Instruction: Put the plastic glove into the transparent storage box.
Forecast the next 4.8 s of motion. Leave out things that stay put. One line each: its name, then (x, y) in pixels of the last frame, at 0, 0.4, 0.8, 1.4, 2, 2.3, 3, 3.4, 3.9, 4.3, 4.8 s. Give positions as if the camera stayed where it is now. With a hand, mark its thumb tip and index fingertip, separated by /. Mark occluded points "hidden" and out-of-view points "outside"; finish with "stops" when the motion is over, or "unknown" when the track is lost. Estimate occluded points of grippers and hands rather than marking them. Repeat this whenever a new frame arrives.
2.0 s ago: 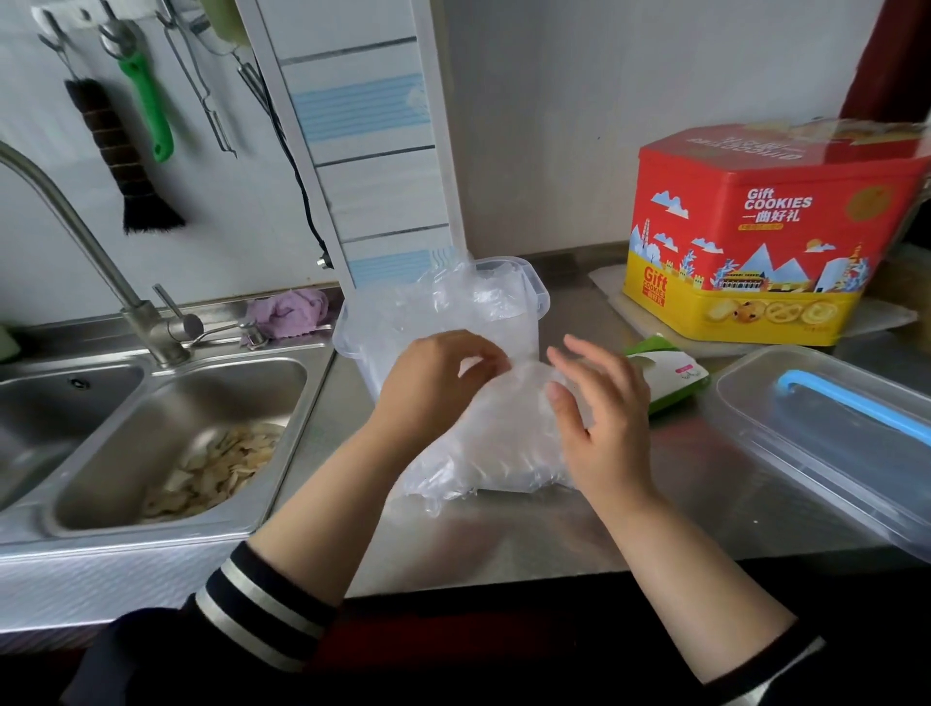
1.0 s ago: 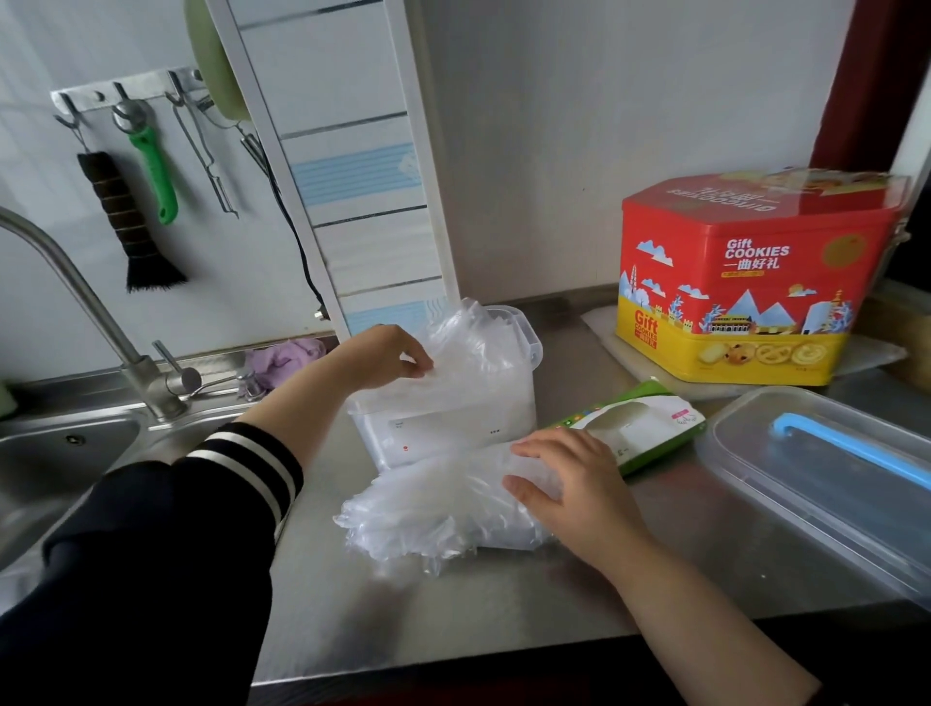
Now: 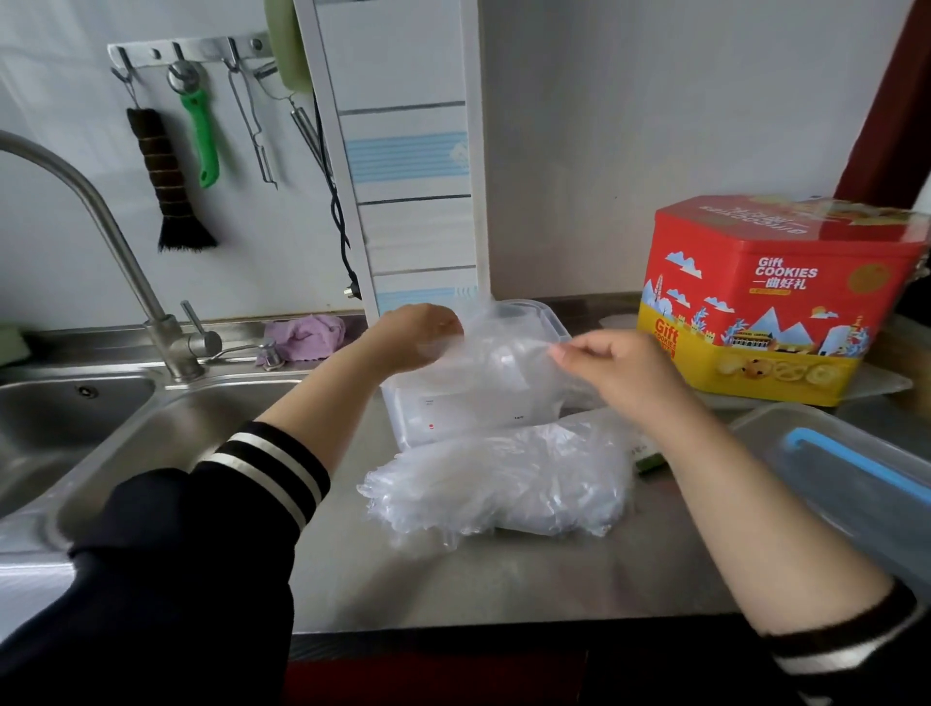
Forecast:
clear plastic glove: (502, 364) (488, 187) (432, 318) (442, 340) hidden hidden hidden hidden hidden hidden hidden
clear plastic glove: hidden hidden hidden hidden (538, 433) (483, 396) (440, 278) (469, 257) hidden hidden hidden
clear plastic glove: hidden hidden hidden hidden hidden hidden (512, 377) (533, 371) (553, 359) (460, 229) (434, 328)
left hand: (455, 331)/(457, 343) (429, 335)/(417, 327) (371, 358)/(370, 314) (514, 401)/(511, 389) (521, 402)/(530, 423) (464, 361)/(498, 370) (380, 219)/(405, 239) (495, 285)/(486, 300) (483, 264)/(497, 302) (434, 258)/(508, 299) (376, 303)/(392, 288)
right hand: (548, 346)/(544, 350) (531, 164)/(525, 157) (453, 338)/(463, 345) (474, 363)/(476, 367) (581, 354)/(574, 346) (576, 362)/(581, 356) (560, 320)/(549, 312) (581, 331)/(572, 330) (545, 279)/(547, 278) (455, 114)/(474, 134) (507, 325)/(497, 327)

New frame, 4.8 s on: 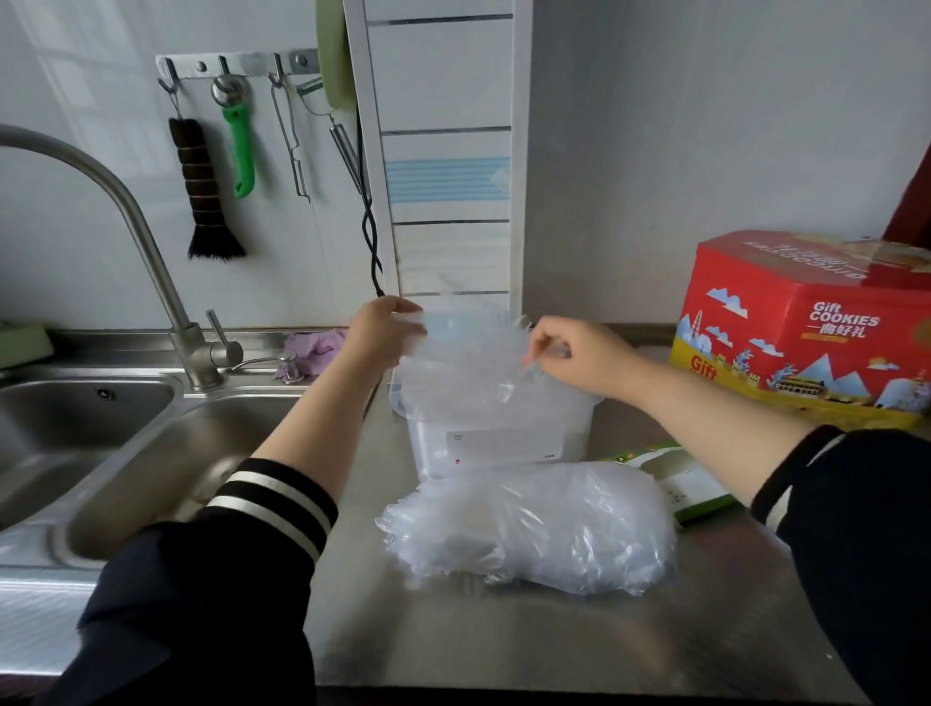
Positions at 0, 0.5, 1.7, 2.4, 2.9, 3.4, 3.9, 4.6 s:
clear plastic glove: (465, 357) (494, 369) hidden hidden hidden hidden hidden hidden
clear plastic glove: hidden hidden (564, 379) (464, 375) hidden hidden hidden hidden
clear plastic glove: hidden hidden hidden hidden hidden (535, 491) (517, 240) (490, 373)
left hand: (406, 327)/(423, 312) (490, 379)/(471, 404) (451, 444)/(454, 421) (445, 442)/(443, 412) (443, 443)/(442, 413) stops
right hand: (541, 357)/(533, 360) (532, 373)/(537, 398) (577, 335)/(571, 342) (501, 395)/(499, 388) (521, 496)/(525, 463) (554, 450)/(549, 447) (541, 203)/(537, 186) (515, 346)/(514, 338)

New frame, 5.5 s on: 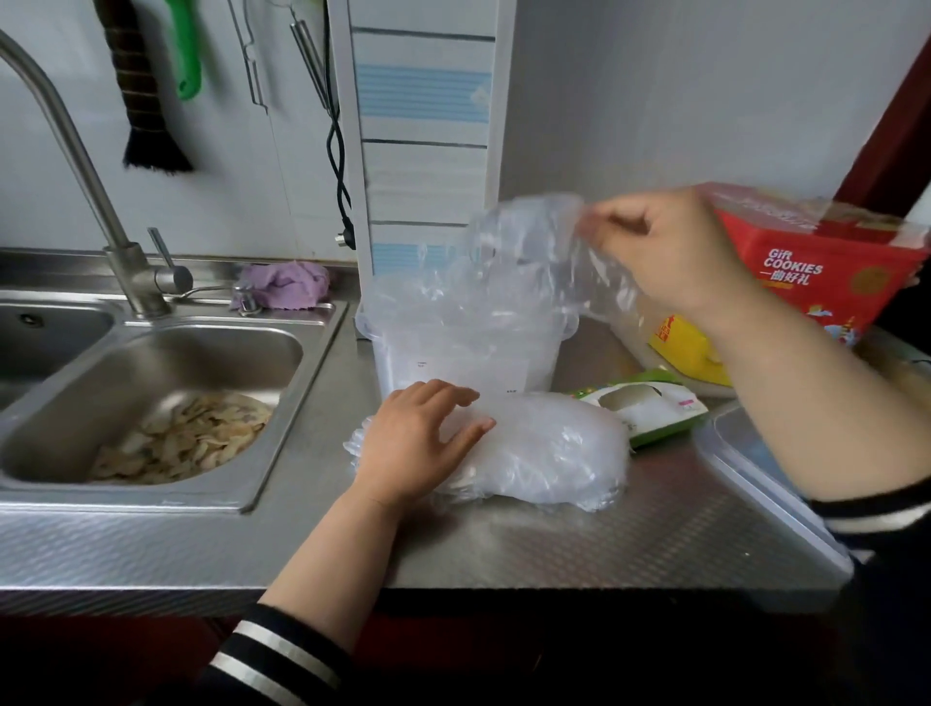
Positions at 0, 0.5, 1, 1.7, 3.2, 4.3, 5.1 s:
clear plastic glove: (538, 259) (437, 297) hidden hidden hidden hidden hidden
clear plastic glove: hidden hidden hidden hidden (489, 377) (442, 298) (455, 302)
left hand: (487, 415)/(473, 401) (499, 429)/(482, 409) (480, 415)/(479, 415) (470, 396)/(449, 359) (440, 379)/(432, 353) (479, 418)/(480, 420) (473, 408)/(473, 411)
right hand: (572, 211)/(563, 202) (463, 284)/(468, 293) (501, 259)/(498, 256) (537, 183)/(530, 183) (504, 335)/(501, 336) (452, 292)/(447, 267) (461, 279)/(463, 273)

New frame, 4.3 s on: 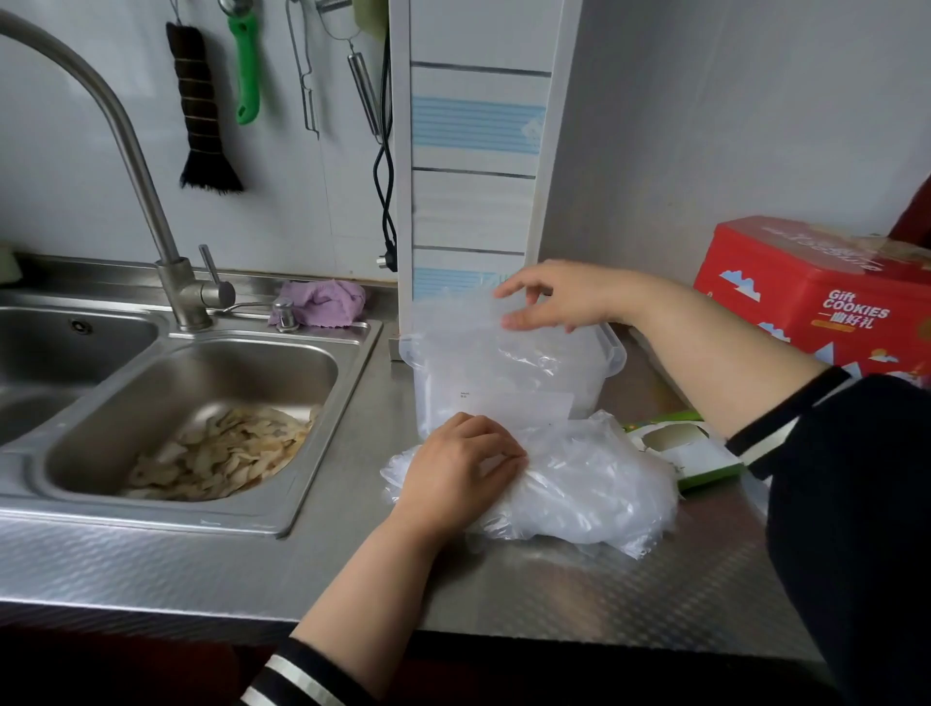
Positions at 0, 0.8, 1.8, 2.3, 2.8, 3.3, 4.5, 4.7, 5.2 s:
clear plastic glove: hidden hidden (534, 385) (511, 293) (488, 339) hidden hidden hidden hidden
left hand: (522, 453)/(520, 455) (516, 443)/(515, 445) (487, 417)/(471, 386) (522, 461)/(530, 433) (534, 469)/(533, 450) (523, 452)/(522, 453) (538, 471)/(536, 464) (535, 467)/(533, 468) (525, 440)/(521, 446)
right hand: (498, 322)/(492, 295) (508, 309)/(508, 302) (567, 350)/(562, 350) (541, 251)/(545, 257) (525, 351)/(539, 359) (531, 441)/(524, 411) (521, 321)/(542, 335) (542, 340)/(543, 353) (542, 321)/(542, 325)

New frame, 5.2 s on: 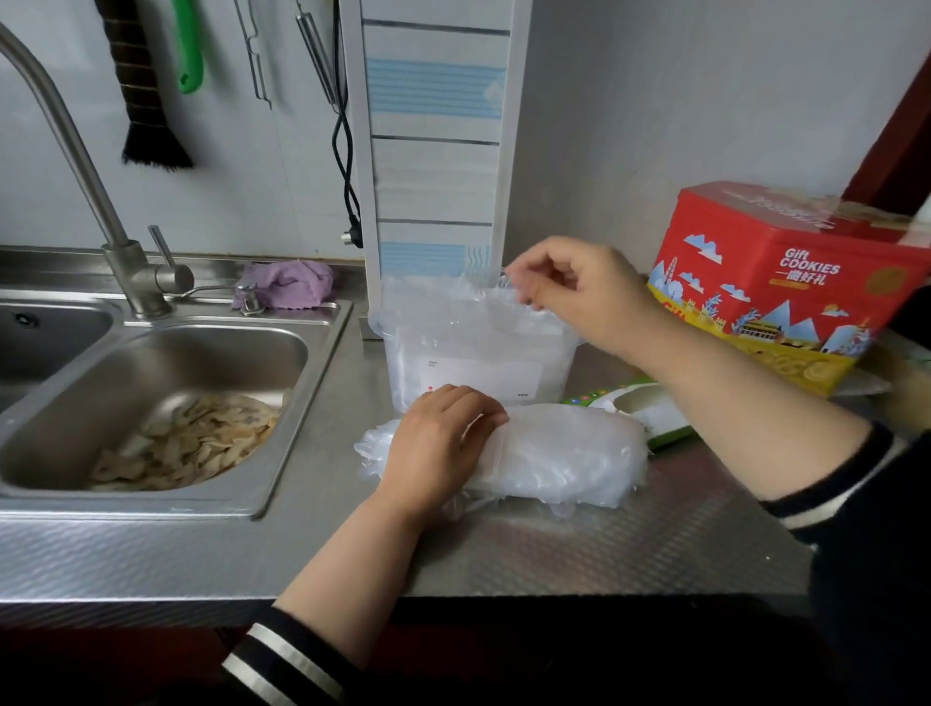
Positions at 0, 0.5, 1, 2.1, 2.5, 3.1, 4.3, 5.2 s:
clear plastic glove: hidden (541, 360) (481, 294) (486, 305) hidden hidden hidden hidden
clear plastic glove: hidden hidden hidden hidden hidden hidden (483, 275) (498, 324)
left hand: (497, 407)/(494, 414) (467, 392)/(471, 376) (456, 384)/(463, 372) (477, 314)/(443, 354) (449, 304)/(437, 295) (559, 438)/(543, 396) (453, 229)/(458, 234) (510, 305)/(500, 302)
right hand: (508, 286)/(509, 291) (582, 306)/(576, 301) (496, 261)/(516, 268) (470, 310)/(490, 367) (542, 303)/(539, 321) (586, 430)/(583, 411) (614, 410)/(605, 386) (616, 407)/(597, 391)

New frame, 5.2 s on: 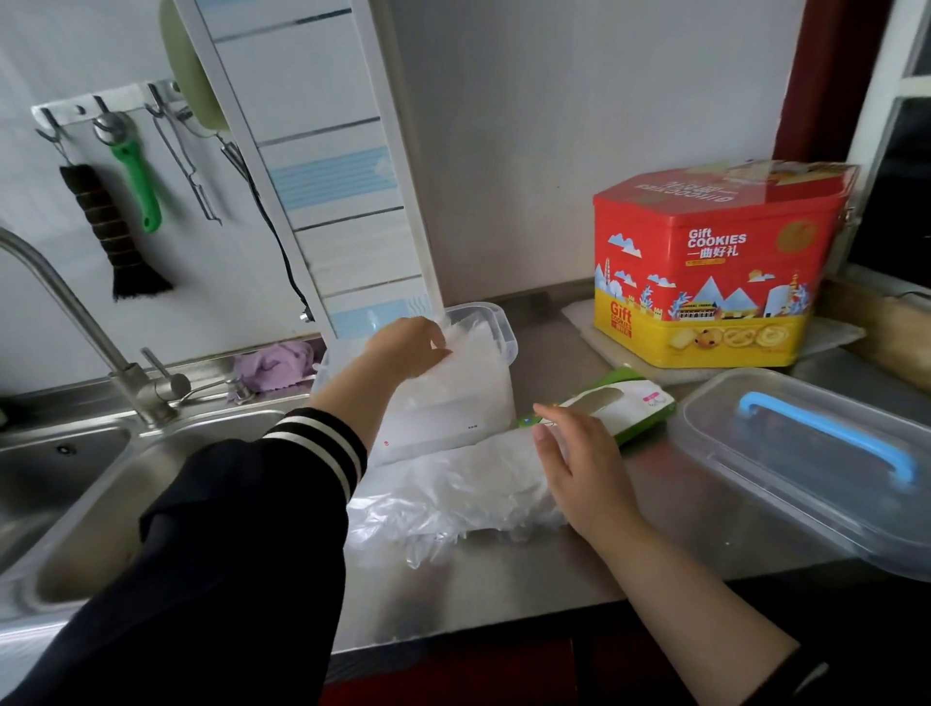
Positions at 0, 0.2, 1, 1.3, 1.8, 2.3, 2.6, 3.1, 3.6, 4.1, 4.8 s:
clear plastic glove: hidden hidden (500, 477) (495, 417) (360, 221) (449, 357) (451, 361) hidden hidden hidden hidden
clear plastic glove: hidden hidden hidden hidden hidden hidden hidden hidden (502, 471) (424, 328) (448, 359)
left hand: (448, 344)/(443, 343) (468, 359)/(458, 361) (503, 453)/(511, 439) (477, 396)/(484, 398) (328, 202)/(320, 187) (449, 339)/(449, 338) (429, 361)/(438, 368) (500, 425)/(499, 408) (501, 444)/(508, 445) (391, 323)/(400, 336) (436, 341)/(433, 337)
right hand: (539, 423)/(532, 409) (536, 425)/(532, 410) (526, 444)/(525, 444) (542, 423)/(552, 389) (545, 423)/(551, 390) (545, 420)/(548, 391) (540, 423)/(542, 397) (520, 465)/(521, 454) (528, 435)/(527, 423) (515, 448)/(531, 416) (518, 440)/(534, 417)

